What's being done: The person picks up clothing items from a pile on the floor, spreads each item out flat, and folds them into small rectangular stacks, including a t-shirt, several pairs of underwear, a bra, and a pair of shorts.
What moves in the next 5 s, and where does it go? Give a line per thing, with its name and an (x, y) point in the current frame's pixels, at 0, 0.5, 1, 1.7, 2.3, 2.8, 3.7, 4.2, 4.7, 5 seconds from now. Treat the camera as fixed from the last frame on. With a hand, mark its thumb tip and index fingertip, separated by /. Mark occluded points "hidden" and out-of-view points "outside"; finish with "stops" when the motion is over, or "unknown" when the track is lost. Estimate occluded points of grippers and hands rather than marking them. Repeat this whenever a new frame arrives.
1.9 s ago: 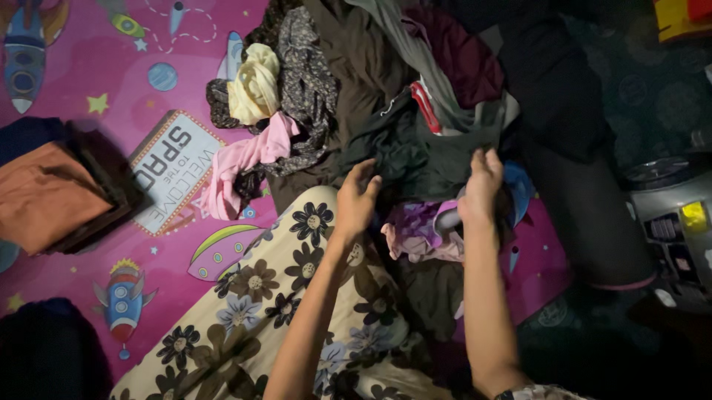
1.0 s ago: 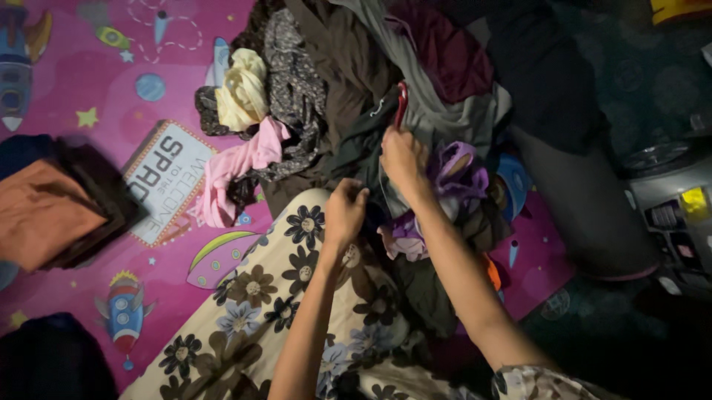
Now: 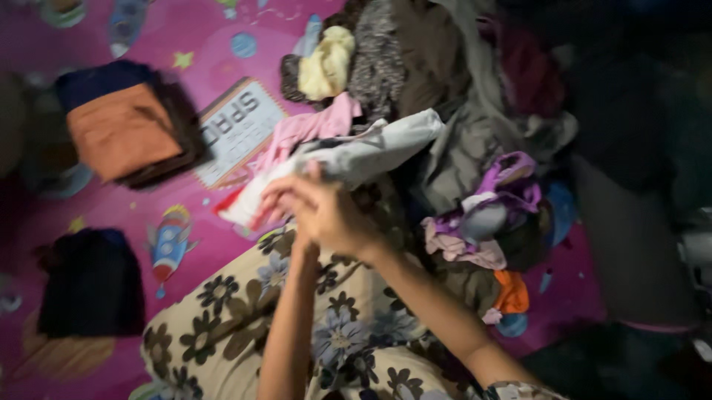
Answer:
white tank top with red trim: (334, 164) (228, 215) (193, 223) (181, 233) (136, 239) (117, 249) (147, 226) (163, 210) stops
light pink garment: (311, 128) (311, 128) (311, 128) (311, 128) (311, 128) (311, 128) (311, 128) (275, 111) (240, 130) (240, 130)
left hand: (317, 174)/(329, 179) (213, 219)/(207, 232) (202, 264)/(177, 267) (167, 261)/(153, 260) (94, 270)/(87, 258) (97, 278)/(84, 268) (115, 238)/(61, 245) (222, 245)/(176, 234) (209, 250)/(177, 233) (194, 259)/(182, 249)
right hand: (280, 200)/(268, 198) (300, 177)/(291, 173) (279, 204)/(290, 191) (297, 213)/(302, 206) (262, 154)/(254, 144) (262, 150)/(250, 145) (231, 125)/(220, 104) (296, 149)/(286, 130) (286, 175)/(287, 167) (288, 199)/(297, 171)

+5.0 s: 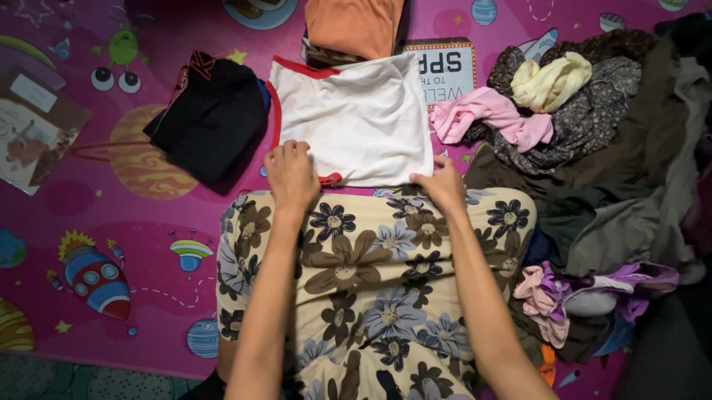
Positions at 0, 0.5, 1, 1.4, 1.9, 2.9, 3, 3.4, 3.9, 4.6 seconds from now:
white tank top with red trim: (352, 122) (358, 118) (357, 111) (364, 118) (361, 110) (365, 132) (364, 130) (362, 131) (362, 137) (358, 131)
left hand: (306, 167)/(303, 149) (296, 174)/(298, 158) (294, 171)/(293, 157) (284, 162)/(285, 157) (289, 148)/(282, 149) (289, 156)/(274, 149) (292, 165)/(276, 151) (284, 163)/(282, 167) (288, 175)/(280, 166) (286, 120)/(285, 101)
right hand: (414, 180)/(439, 162) (441, 157)/(440, 155) (437, 162)/(442, 152) (442, 179)/(443, 169) (445, 127)/(442, 133) (443, 152)/(447, 143) (438, 163)/(448, 146) (453, 154)/(458, 137) (444, 161)/(446, 145) (387, 166)/(401, 131)

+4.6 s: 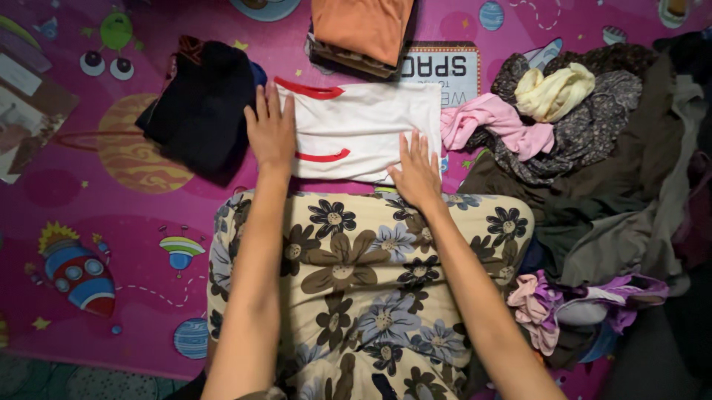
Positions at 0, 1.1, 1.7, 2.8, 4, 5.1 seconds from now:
white tank top with red trim: (362, 131) (366, 144) (367, 151) (364, 147) stops
left hand: (287, 115)/(288, 96) (288, 108)/(290, 103) (289, 143)/(292, 131) (283, 137)/(282, 113) (270, 166)/(271, 161) (276, 163)/(270, 161)
right hand: (389, 169)/(405, 133) (438, 128)/(440, 121) (443, 162)/(438, 151) (415, 162)/(430, 130) (415, 162)/(431, 129) (425, 182)/(439, 184)

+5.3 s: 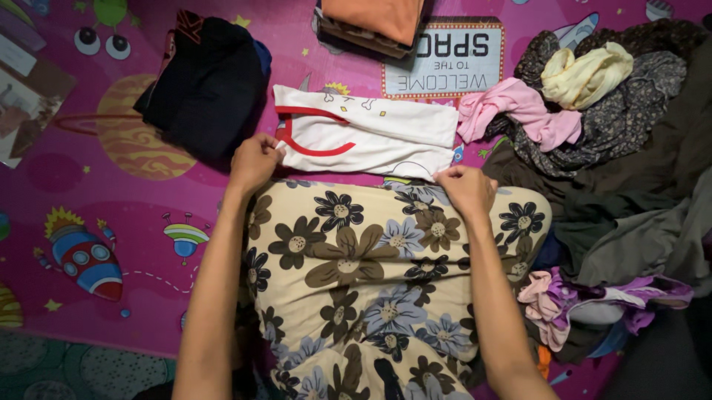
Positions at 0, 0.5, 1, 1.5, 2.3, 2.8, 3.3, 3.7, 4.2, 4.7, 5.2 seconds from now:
white tank top with red trim: (366, 133) (363, 134) (365, 136) (369, 145) (371, 141) (368, 142) (375, 143) (356, 134) (350, 133) (342, 130) (340, 138)
left hand: (282, 151)/(276, 149) (281, 151)/(275, 149) (279, 151)/(275, 149) (283, 162)/(275, 147) (355, 166)/(349, 122) (353, 172)/(346, 124) (342, 146)/(345, 120) (303, 112)/(320, 109) (323, 134)/(319, 117) (335, 128)/(338, 121) (329, 147)/(332, 119)
right hand: (434, 175)/(443, 178) (434, 175)/(443, 171) (446, 177)/(453, 163) (468, 178)/(463, 174) (436, 133)/(437, 130) (443, 136)/(453, 129) (445, 138)/(452, 136) (380, 111)/(387, 103) (373, 135)/(390, 110) (367, 135)/(372, 124) (370, 159)/(368, 146)

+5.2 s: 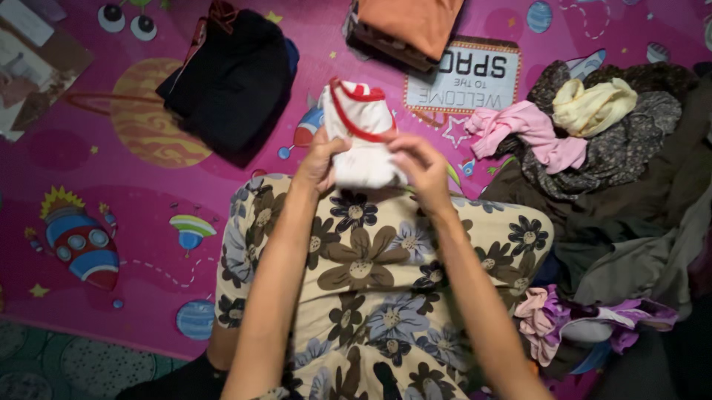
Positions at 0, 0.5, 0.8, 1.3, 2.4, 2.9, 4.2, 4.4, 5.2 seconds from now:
white tank top with red trim: (363, 136) (378, 133) (381, 127) (381, 123) (378, 134) (380, 126) (379, 122) (378, 123) (387, 140)
left hand: (350, 144)/(354, 116) (349, 142)/(355, 116) (327, 128)/(324, 115) (346, 149)/(341, 149) (343, 125)/(347, 123) (337, 120)/(337, 119) (414, 136)/(418, 99) (408, 113)/(415, 81) (366, 142)/(365, 136)
right hand: (394, 159)/(392, 146) (407, 140)/(410, 116) (418, 150)/(421, 144) (409, 163)/(412, 162) (416, 123)/(413, 123) (420, 118)/(418, 119) (411, 163)/(412, 160) (411, 163)/(413, 161) (431, 149)/(431, 148)

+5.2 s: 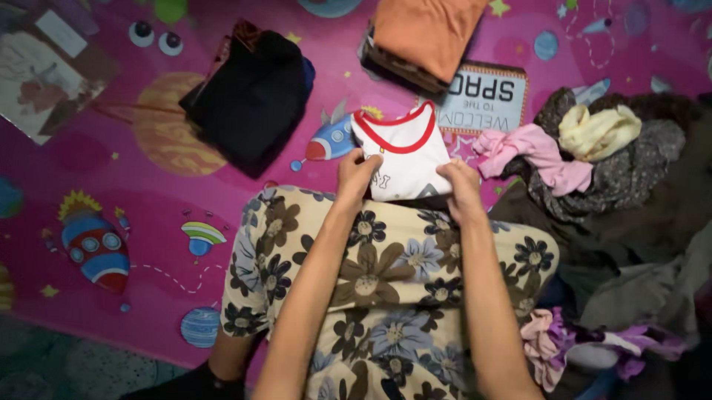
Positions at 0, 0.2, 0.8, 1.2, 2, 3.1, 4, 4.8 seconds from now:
white tank top with red trim: (403, 156) (402, 154) outside (437, 9) outside outside stops
left hand: (380, 157)/(378, 151) (373, 149)/(371, 142) outside outside outside (577, 200)/(577, 182) outside/(706, 320) (702, 335)/(689, 327)
right hand: (441, 167)/(441, 166) (441, 160)/(444, 154) (505, 24)/outside (473, 20)/outside (438, 18)/outside (574, 215)/(581, 197) (683, 325)/outside (659, 326)/(679, 335)

